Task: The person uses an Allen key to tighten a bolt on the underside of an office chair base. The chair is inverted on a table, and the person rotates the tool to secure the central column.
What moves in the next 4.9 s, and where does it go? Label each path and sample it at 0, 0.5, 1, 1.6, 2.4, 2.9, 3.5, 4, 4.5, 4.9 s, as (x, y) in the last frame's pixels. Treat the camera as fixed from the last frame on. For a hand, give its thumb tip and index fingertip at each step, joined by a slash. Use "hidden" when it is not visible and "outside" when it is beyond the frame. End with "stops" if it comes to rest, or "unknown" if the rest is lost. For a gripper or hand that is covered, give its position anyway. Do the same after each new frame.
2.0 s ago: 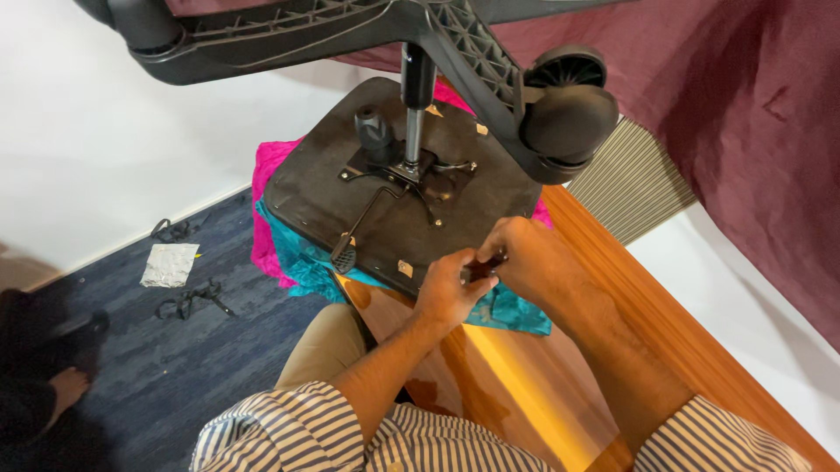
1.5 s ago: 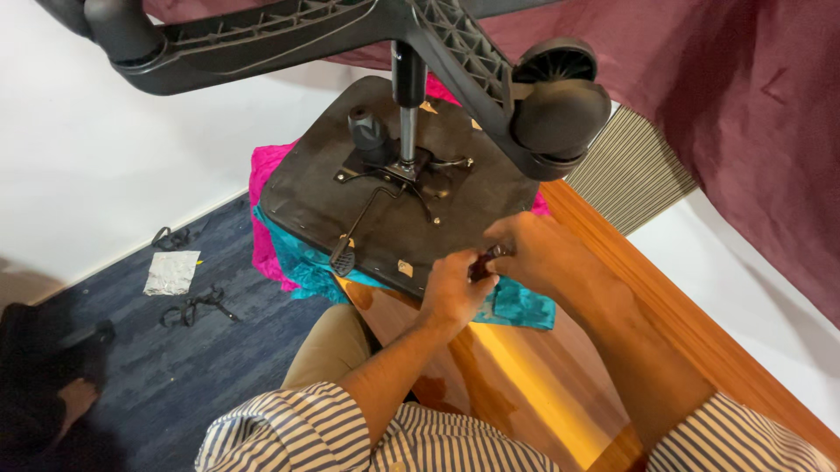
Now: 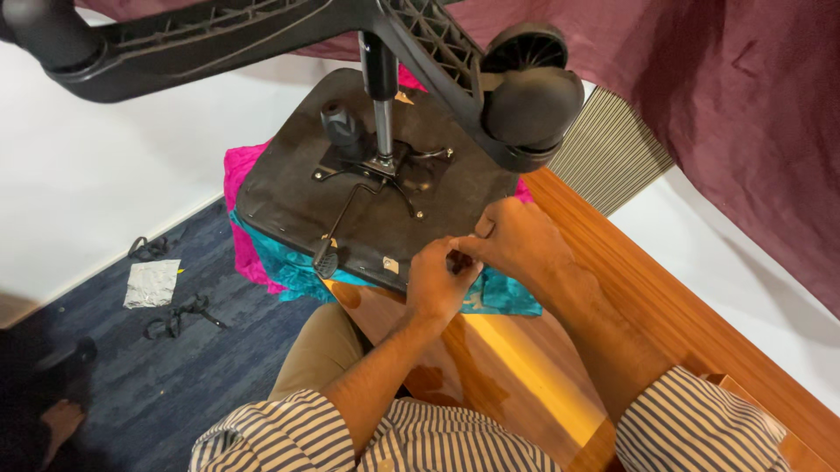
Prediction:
dark-handled screwdriver with metal cap: (458, 261) (456, 256) (468, 253) (452, 249) (389, 261) (388, 254) (398, 242) (395, 247) (386, 260) (383, 252)
left hand: (478, 262)/(470, 252) (476, 261)/(468, 246) (479, 260)/(481, 238) (471, 261)/(467, 251) (398, 288)/(394, 272) (390, 294)/(384, 269) (397, 287)/(387, 256) (398, 289)/(385, 259) (403, 292)/(385, 260) (401, 272)/(377, 238)
right hand: (465, 248)/(489, 242) (454, 243)/(469, 228) (460, 261)/(450, 242) (448, 249)/(467, 235) (379, 263)/(384, 237) (386, 253)/(387, 229) (398, 240)/(398, 220) (389, 236)/(390, 217) (377, 205)/(406, 217) (398, 240)/(397, 219)

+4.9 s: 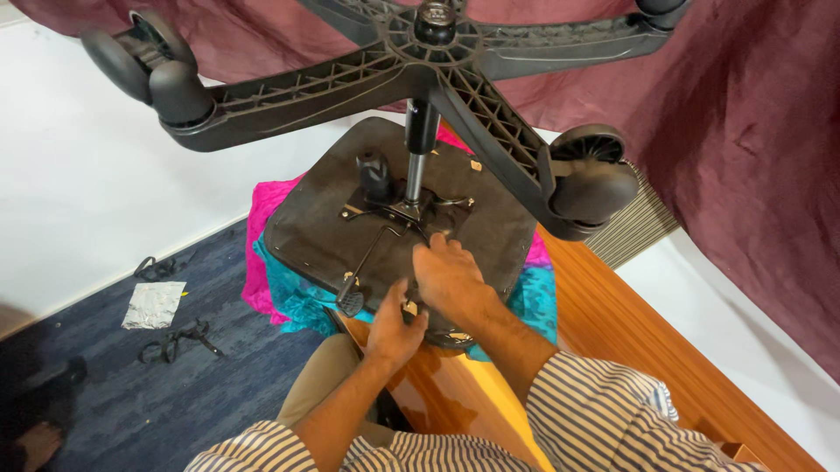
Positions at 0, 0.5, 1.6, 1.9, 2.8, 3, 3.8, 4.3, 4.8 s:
left hand: (424, 313)/(403, 278) (416, 296)/(407, 279) (429, 288)/(419, 268) stops
right hand: (428, 285)/(428, 265) (410, 273)/(411, 260) (406, 277)/(416, 259) (412, 263)/(434, 264) (416, 266)/(432, 262) (414, 289)/(404, 271) (406, 285)/(399, 264) (406, 281)/(404, 262) (410, 276)/(426, 267)

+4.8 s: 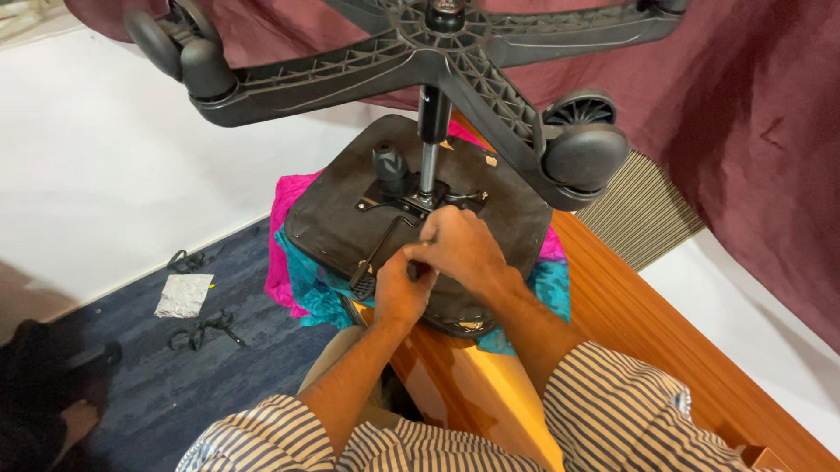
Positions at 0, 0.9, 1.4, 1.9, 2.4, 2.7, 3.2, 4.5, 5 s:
dark-handled screwdriver with metal cap: (416, 267) (418, 255) (423, 256) (419, 260) (425, 251) (417, 257) (425, 249) (435, 262) (473, 285)
left hand: (436, 265)/(427, 249) (436, 258)/(422, 239) (438, 260)/(430, 244) (439, 266)/(422, 249) (438, 262)/(424, 242) (437, 258)/(426, 240) (436, 262)/(419, 227) (439, 279)/(437, 268) (488, 320)/(478, 302)
right hand: (418, 255)/(434, 248) (412, 253)/(431, 246) (415, 264)/(404, 244) (425, 252)/(442, 246) (419, 257)/(421, 231) (412, 247)/(427, 239) (416, 249)/(411, 225) (425, 258)/(435, 246) (466, 278)/(473, 268)

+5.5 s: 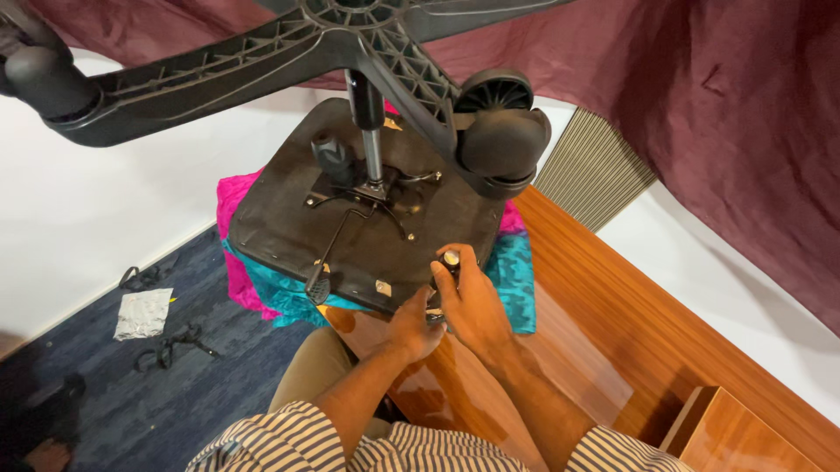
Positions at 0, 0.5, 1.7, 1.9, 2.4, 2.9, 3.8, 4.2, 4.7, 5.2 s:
dark-handled screwdriver with metal cap: (445, 275) (445, 273) (403, 262) (394, 260) (383, 268) (383, 263) (371, 268) (357, 264) (350, 265) (358, 263)
left hand: (443, 326)/(429, 290) (441, 331)/(426, 282) (396, 319)/(364, 275) (392, 322)/(364, 279) (391, 323)/(365, 278) (390, 324)/(376, 280) (385, 302)/(367, 267) (373, 271)/(361, 256) (375, 265)/(358, 254) (383, 267)/(373, 253)
right hand: (436, 265)/(445, 254) (438, 264)/(446, 251) (396, 256)/(399, 241) (387, 257)/(388, 242) (375, 257)/(378, 243) (375, 257)/(380, 244) (383, 262)/(368, 236) (355, 251)/(363, 233) (351, 258)/(360, 245) (347, 243)/(382, 245)

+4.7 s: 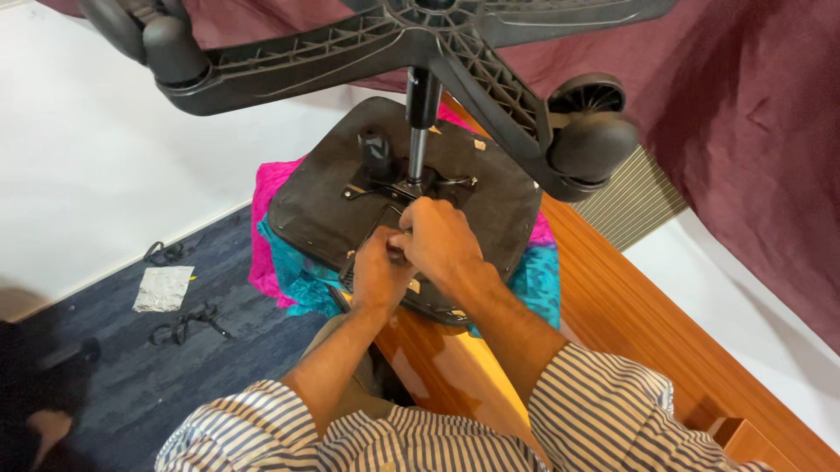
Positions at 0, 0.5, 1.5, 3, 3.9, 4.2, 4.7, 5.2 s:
dark-handled screwdriver with metal cap: (398, 250) (405, 249) (411, 252) (416, 240) (408, 246) stops
left hand: (421, 253)/(405, 240) (427, 255)/(418, 241) (432, 258)/(427, 253) (424, 253)/(417, 228) (429, 250)/(421, 243) (430, 253)/(422, 232) (426, 245)/(412, 241) (433, 256)/(420, 251)
right hand: (402, 243)/(411, 232) (400, 229)/(431, 234) (399, 252)/(395, 236) (402, 238)/(401, 215) (398, 243)/(408, 225) (407, 244)/(402, 231) (404, 238)/(424, 231) (406, 235)/(436, 234)

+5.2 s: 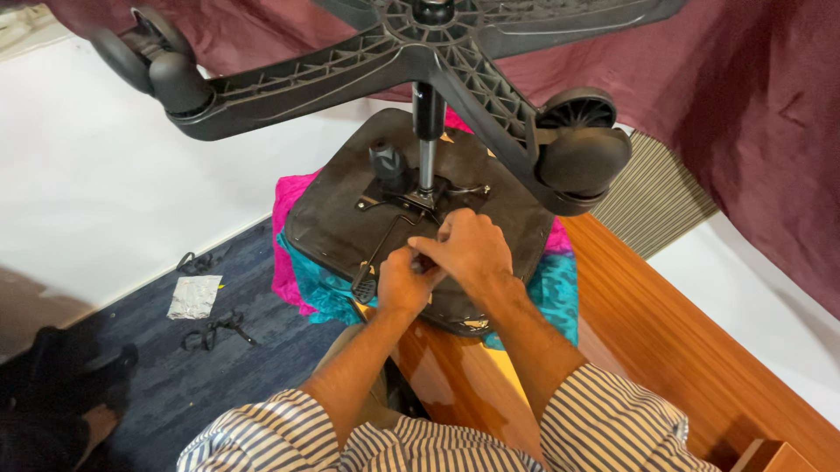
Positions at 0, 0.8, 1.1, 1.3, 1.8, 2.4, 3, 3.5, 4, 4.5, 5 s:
dark-handled screwdriver with metal cap: (423, 261) (424, 257) (412, 263) (407, 267) (415, 260) (415, 261) (417, 261) (417, 265) (426, 251) (421, 260) (422, 259)
left hand: (445, 266)/(431, 262) (438, 265)/(432, 251) (431, 267)/(423, 254) (423, 267)/(418, 257) (430, 264)/(424, 249) (430, 270)/(426, 247) (431, 270)/(425, 247) (434, 272)/(427, 256) (440, 263)/(434, 243) (444, 262)/(431, 250) (442, 263)/(431, 255)
right hand: (416, 247)/(446, 245) (419, 240)/(433, 233) (407, 245)/(415, 234) (404, 248)/(409, 234) (415, 246)/(425, 228) (410, 247)/(430, 245) (410, 244)/(432, 246) (409, 247)/(434, 251) (431, 243)/(432, 225) (418, 246)/(452, 245) (412, 250)/(435, 239)

